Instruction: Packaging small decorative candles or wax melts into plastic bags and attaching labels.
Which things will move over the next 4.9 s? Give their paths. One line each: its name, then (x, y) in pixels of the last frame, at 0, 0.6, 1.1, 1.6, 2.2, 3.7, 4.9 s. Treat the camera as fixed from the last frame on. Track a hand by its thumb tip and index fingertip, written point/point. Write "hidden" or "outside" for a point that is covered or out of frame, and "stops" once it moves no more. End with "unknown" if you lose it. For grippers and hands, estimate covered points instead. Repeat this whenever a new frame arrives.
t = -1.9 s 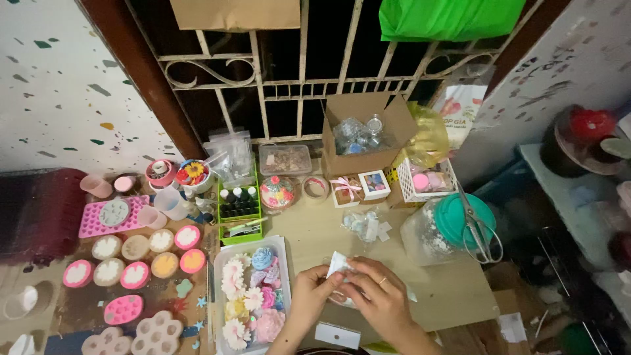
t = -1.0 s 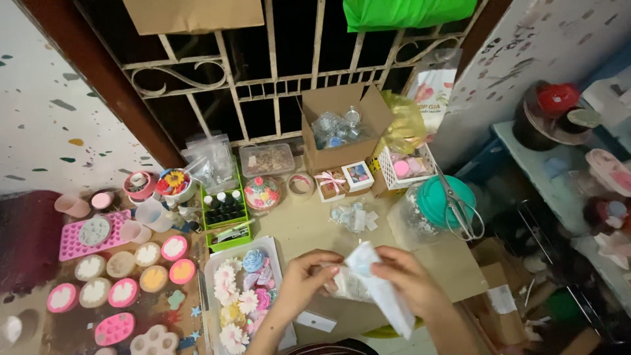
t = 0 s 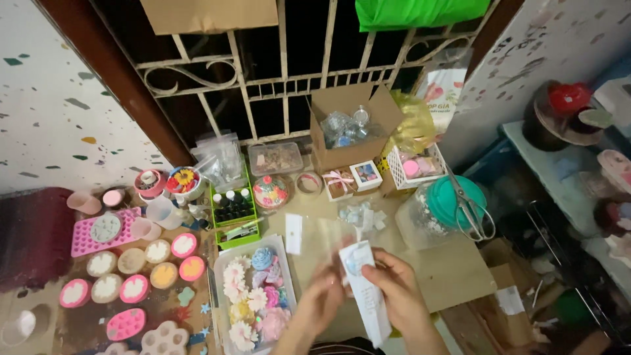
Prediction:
folded white paper slip: (367, 293) (384, 287) (379, 286) (379, 294) (370, 268) (365, 283) (388, 304)
small blue tealight candle: (358, 260) (387, 270) hidden hidden hidden (350, 265) (349, 291)
small clear bag with white header: (317, 240) (319, 227) (335, 220) (348, 227) (349, 240) (352, 270) (351, 289)
left hand: (334, 274)/(348, 242) (345, 248)/(345, 254) (356, 261)/(357, 254) (360, 271)/(352, 258) (373, 273)/(363, 260) (357, 290)/(351, 252) (359, 316)/(368, 283)
right hand: (368, 271)/(360, 256) (393, 285)/(388, 269) (373, 290)/(375, 269) (364, 283)/(374, 250) (381, 294)/(380, 268) (385, 314)/(386, 291) (403, 324)/(403, 315)

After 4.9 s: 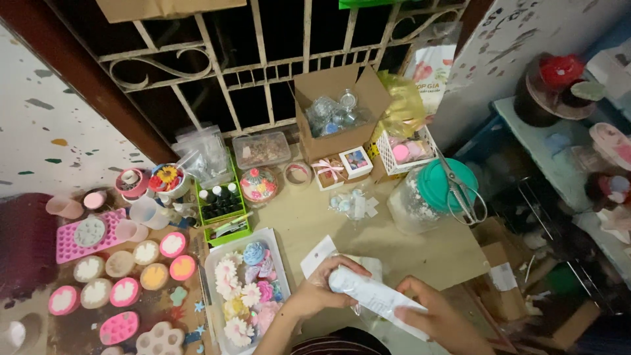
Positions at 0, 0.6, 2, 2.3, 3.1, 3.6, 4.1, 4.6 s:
folded white paper slip: (379, 299) (376, 292) (387, 232) stops
small blue tealight candle: (342, 280) (342, 269) (333, 237) (341, 240) hidden hidden hidden hidden
small clear bag with white header: (343, 280) (343, 270) (334, 238) (339, 243) (355, 266) (350, 271) (336, 265) (279, 283)
left hand: (353, 305)/(360, 272) (355, 298)/(355, 247) (324, 243)/(319, 226) (327, 255)/(325, 240) (351, 268)/(356, 264) (351, 263)/(350, 258) (339, 256)/(337, 252) (293, 250)/(293, 246)
right hand: (397, 309)/(398, 300) (395, 306)/(386, 287) (355, 258)/(352, 244) (377, 244)/(367, 238) (387, 252)/(372, 254) (351, 279)/(356, 269) (342, 267)/(347, 262) (359, 259)/(361, 255)

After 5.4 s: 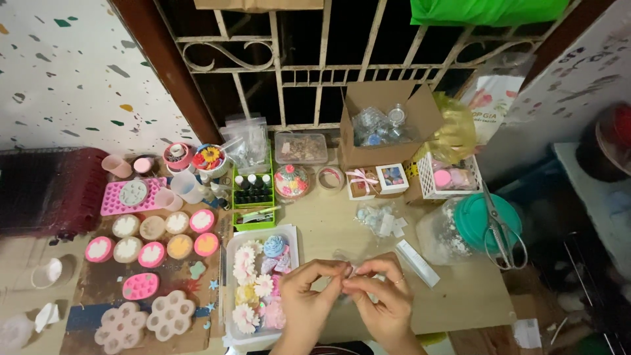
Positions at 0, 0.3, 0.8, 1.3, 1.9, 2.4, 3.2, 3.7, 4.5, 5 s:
small blue tealight candle: hidden hidden hidden hidden hidden hidden (369, 281) (381, 301) (390, 322) (393, 325)
small clear bag with white header: (347, 279) (346, 272) (346, 274) (349, 278) (298, 286) (314, 284) (368, 280) (381, 294) (386, 312) (387, 314)
left hand: (341, 274)/(342, 270) (340, 271)/(339, 268) (342, 284)/(345, 276) (348, 282)/(348, 278) (309, 256)/(307, 259) (338, 260)/(328, 239) (361, 314)/(378, 288) (370, 331)/(388, 285) (354, 281)/(383, 285) (383, 311)/(394, 296)
right hand: (345, 285)/(349, 279) (349, 279)/(353, 278) (368, 277)/(369, 266) (345, 295)/(348, 290) (410, 284)/(410, 290) (402, 257)/(398, 246) (390, 325)/(388, 318) (405, 339)/(409, 326) (402, 287)/(404, 284) (402, 286)/(404, 284)

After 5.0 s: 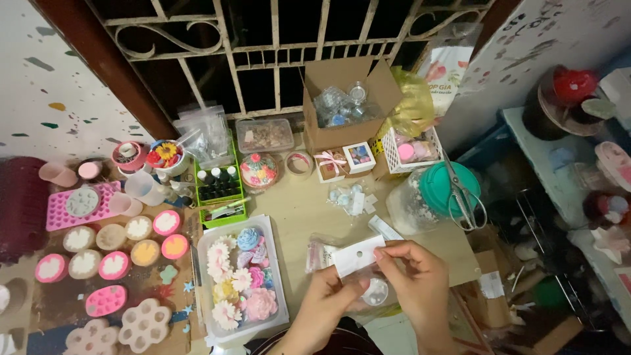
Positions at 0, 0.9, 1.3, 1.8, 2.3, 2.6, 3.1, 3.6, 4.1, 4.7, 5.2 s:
small blue tealight candle: (374, 291) (373, 298) (341, 305) (335, 230) (315, 190) stops
small clear bag with white header: (367, 281) (367, 287) (339, 292) (342, 234) (317, 198) stops
pack of clear plastic bags: (325, 256) (325, 256) (325, 256) (325, 256) (325, 256) (336, 253) (368, 243) (424, 151) outside outside outside
left hand: (363, 281)/(373, 266) (356, 279)/(369, 279) (330, 281)/(345, 282) (288, 288)/(308, 294) (256, 309)/(269, 309) (286, 290)/(281, 278) (332, 262)/(337, 256) (392, 161)/(398, 148) outside outside outside
right hand: (379, 256)/(380, 253) (378, 263)/(389, 259) (364, 263)/(374, 238) (352, 232)/(351, 233) (370, 239)/(387, 237) (351, 262)/(355, 262) (370, 250)/(372, 243) (443, 172)/(448, 154) outside outside outside

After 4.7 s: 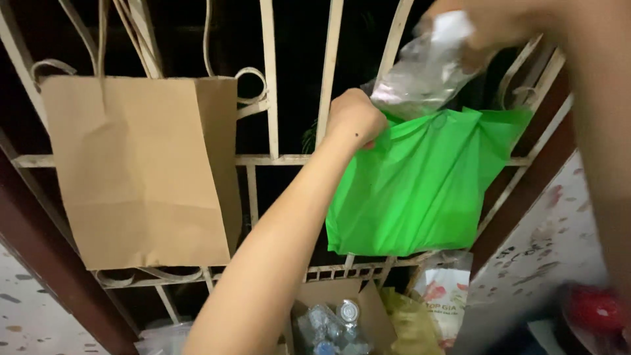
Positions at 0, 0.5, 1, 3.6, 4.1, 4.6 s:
pack of clear plastic bags: (426, 69) (396, 79) hidden hidden hidden hidden
green plastic bag: (414, 182) (410, 187) (403, 192) hidden hidden (394, 244)
left hand: (373, 128)/(367, 129) (372, 124)/(365, 102) (387, 100)/(380, 79) outside outside outside
right hand: (465, 73)/(427, 45) (411, 83)/(382, 74) (386, 115)/(379, 108) outside outside outside

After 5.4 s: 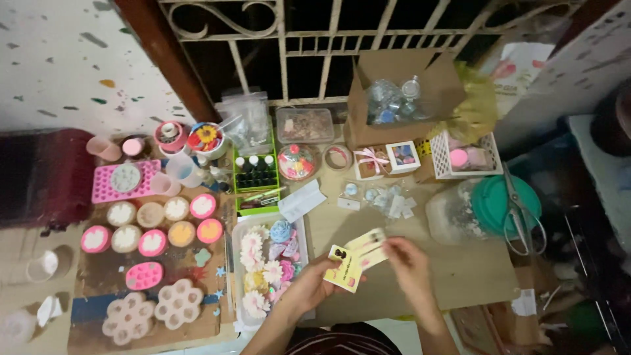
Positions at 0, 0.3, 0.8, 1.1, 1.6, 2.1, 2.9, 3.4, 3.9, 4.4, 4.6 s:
yellow thank-you card: (369, 248) (412, 277) (386, 262) (393, 248) (385, 269) (395, 297) (396, 303) (398, 304) (383, 292) (376, 253) (381, 251)
yellow thank-you card: (343, 268) (325, 243) stops
left hand: (338, 260)/(352, 253) (321, 243)/(319, 246) (388, 265)/(387, 262) (367, 243)/(384, 245) (375, 280)/(357, 222) (385, 307)/(387, 284) (383, 300)/(384, 293) (391, 311)/(393, 294) (383, 293)/(385, 286) (374, 258)/(370, 244) (378, 256)/(374, 245)
right hand: (379, 252)/(376, 248) (429, 270)/(426, 268) (397, 251)/(401, 242) (389, 274)/(416, 238) (382, 287)/(405, 246) (394, 306)/(404, 282) (396, 311)/(407, 289) (402, 306)/(414, 296) (396, 290)/(402, 288) (421, 254)/(415, 254) (403, 245)/(394, 239)

